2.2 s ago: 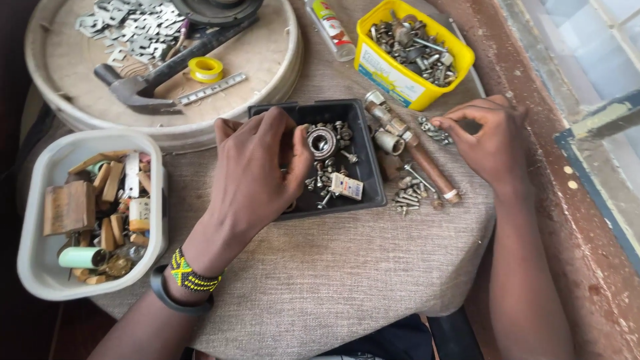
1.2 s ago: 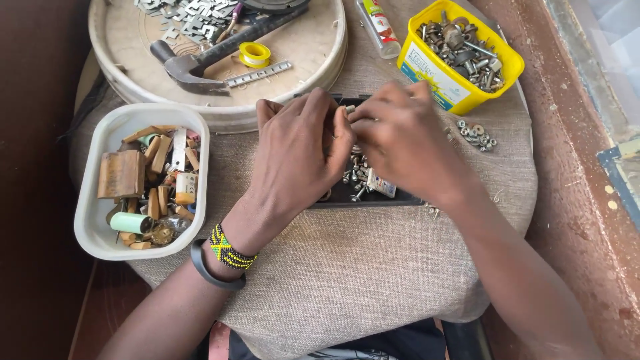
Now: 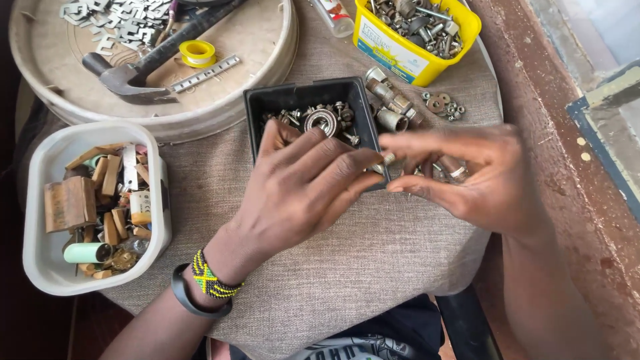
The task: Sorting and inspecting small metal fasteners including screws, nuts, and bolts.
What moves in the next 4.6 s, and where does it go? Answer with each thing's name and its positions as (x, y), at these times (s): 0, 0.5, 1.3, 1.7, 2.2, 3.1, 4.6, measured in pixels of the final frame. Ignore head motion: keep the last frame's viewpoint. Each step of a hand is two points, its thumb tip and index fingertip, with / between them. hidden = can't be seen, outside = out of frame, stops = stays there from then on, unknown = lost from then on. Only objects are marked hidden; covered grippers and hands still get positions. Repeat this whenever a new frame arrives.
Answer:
bolt with wide washers and nut: hidden hidden (303, 129) (297, 131) (310, 113) (315, 96) (313, 119)
left hand: (383, 178)/(370, 157) (286, 100)/(294, 113) (290, 117)/(280, 132) (283, 145)/(291, 131) (310, 126)/(306, 105) (310, 111)/(297, 104) (303, 122)/(298, 135)
right hand: (395, 184)/(394, 151) (408, 178)/(399, 165) (319, 146)/(301, 94) (330, 140)/(312, 120) (318, 119)/(311, 96) (319, 108)/(305, 76) (319, 130)/(317, 108)

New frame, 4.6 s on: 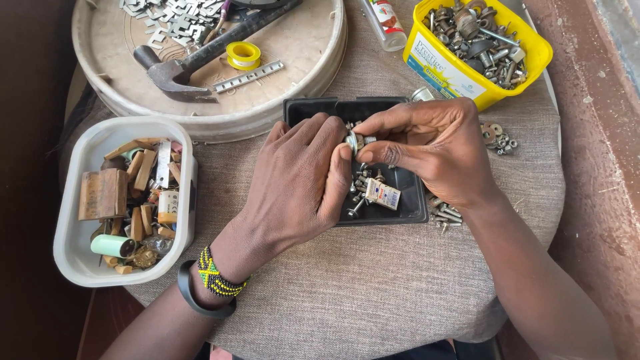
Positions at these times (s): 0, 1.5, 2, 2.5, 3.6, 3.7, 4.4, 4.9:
left hand: (347, 148)/(338, 157) (341, 132)/(337, 159) (344, 133)/(334, 160) (342, 132)/(333, 160) (337, 132)/(332, 161) (338, 133)/(333, 162) (341, 132)/(332, 158) (346, 136)/(340, 157)
right hand: (360, 154)/(361, 129) (345, 158)/(353, 122) (356, 142)/(364, 123) (359, 137)/(359, 119) (350, 146)/(351, 127) (350, 146)/(353, 128) (357, 142)/(357, 124) (357, 147)/(361, 131)

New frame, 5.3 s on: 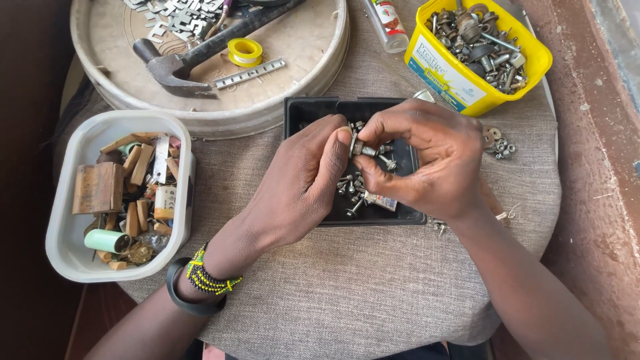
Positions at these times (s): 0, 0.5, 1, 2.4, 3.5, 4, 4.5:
bolt with wide washers and nut: (359, 147) (376, 130) (367, 135) (369, 125) (367, 143) (363, 134) (366, 134)
left hand: (346, 135)/(332, 165) (369, 149)/(365, 125) (352, 145)/(366, 112) (349, 130)/(358, 119) (351, 144)/(358, 129) (364, 141)/(360, 125) (360, 141)/(364, 125)
right hand: (357, 151)/(365, 136) (380, 138)/(383, 118) (370, 140)/(371, 126) (369, 133)/(376, 116) (367, 148)/(372, 129) (380, 125)/(371, 110) (366, 142)/(376, 122)

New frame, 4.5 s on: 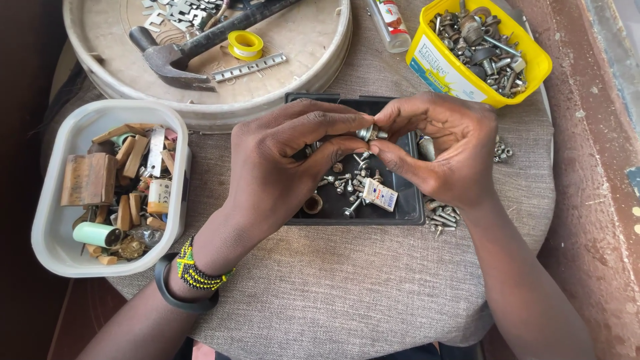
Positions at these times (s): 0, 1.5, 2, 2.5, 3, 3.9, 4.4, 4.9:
bolt with wide washers and nut: (371, 133) (371, 127) (370, 123) (371, 132) (365, 146) (360, 133) (357, 139) (361, 141)
left hand: (365, 139)/(369, 123) (365, 141)/(366, 111) (358, 127)/(361, 120) (363, 144)/(355, 127) (366, 151)/(347, 158) (354, 135)/(344, 157) (350, 130)/(339, 152) (353, 125)/(339, 155)
right hand: (369, 141)/(380, 121) (375, 145)/(383, 118) (370, 132)/(379, 112) (376, 141)/(377, 119) (373, 142)/(375, 140) (375, 138)/(372, 120) (355, 157)/(365, 129) (355, 152)/(369, 128)

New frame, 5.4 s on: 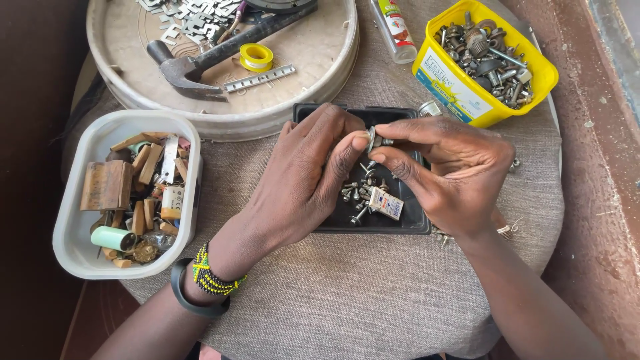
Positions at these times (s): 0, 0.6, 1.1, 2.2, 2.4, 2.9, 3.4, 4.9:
left hand: (362, 140)/(364, 147) (367, 150)/(369, 131) (363, 137)/(368, 134) (359, 141)/(368, 133) (371, 151)/(374, 140) (363, 141)/(367, 131) (362, 140)/(365, 128) (366, 140)/(372, 127)
right hand: (376, 151)/(384, 131) (376, 145)/(386, 128) (374, 140)/(384, 127) (375, 143)/(388, 129) (409, 137)/(390, 137) (375, 147)/(388, 133) (368, 147)/(383, 123) (383, 135)/(392, 142)

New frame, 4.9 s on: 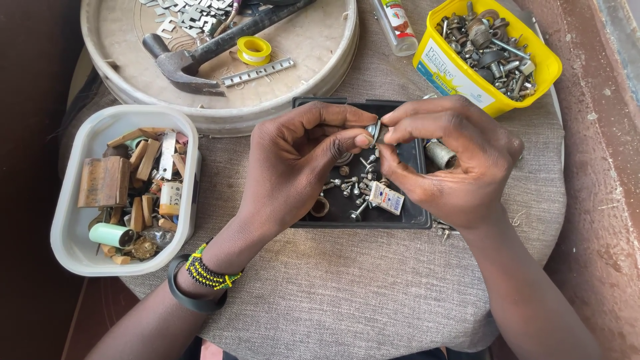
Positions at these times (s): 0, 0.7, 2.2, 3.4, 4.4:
bolt with wide washers and nut: (377, 133) (377, 129) (381, 134) (373, 132) (369, 146)
left hand: (369, 136)/(374, 122) (365, 131)/(369, 118) (367, 133)/(375, 121) (362, 133)/(368, 123) (356, 135)/(350, 151)
right hand: (385, 130)/(395, 137) (378, 134)/(394, 113) (379, 136)/(392, 123) (374, 133)/(385, 130) (367, 153)/(380, 132)

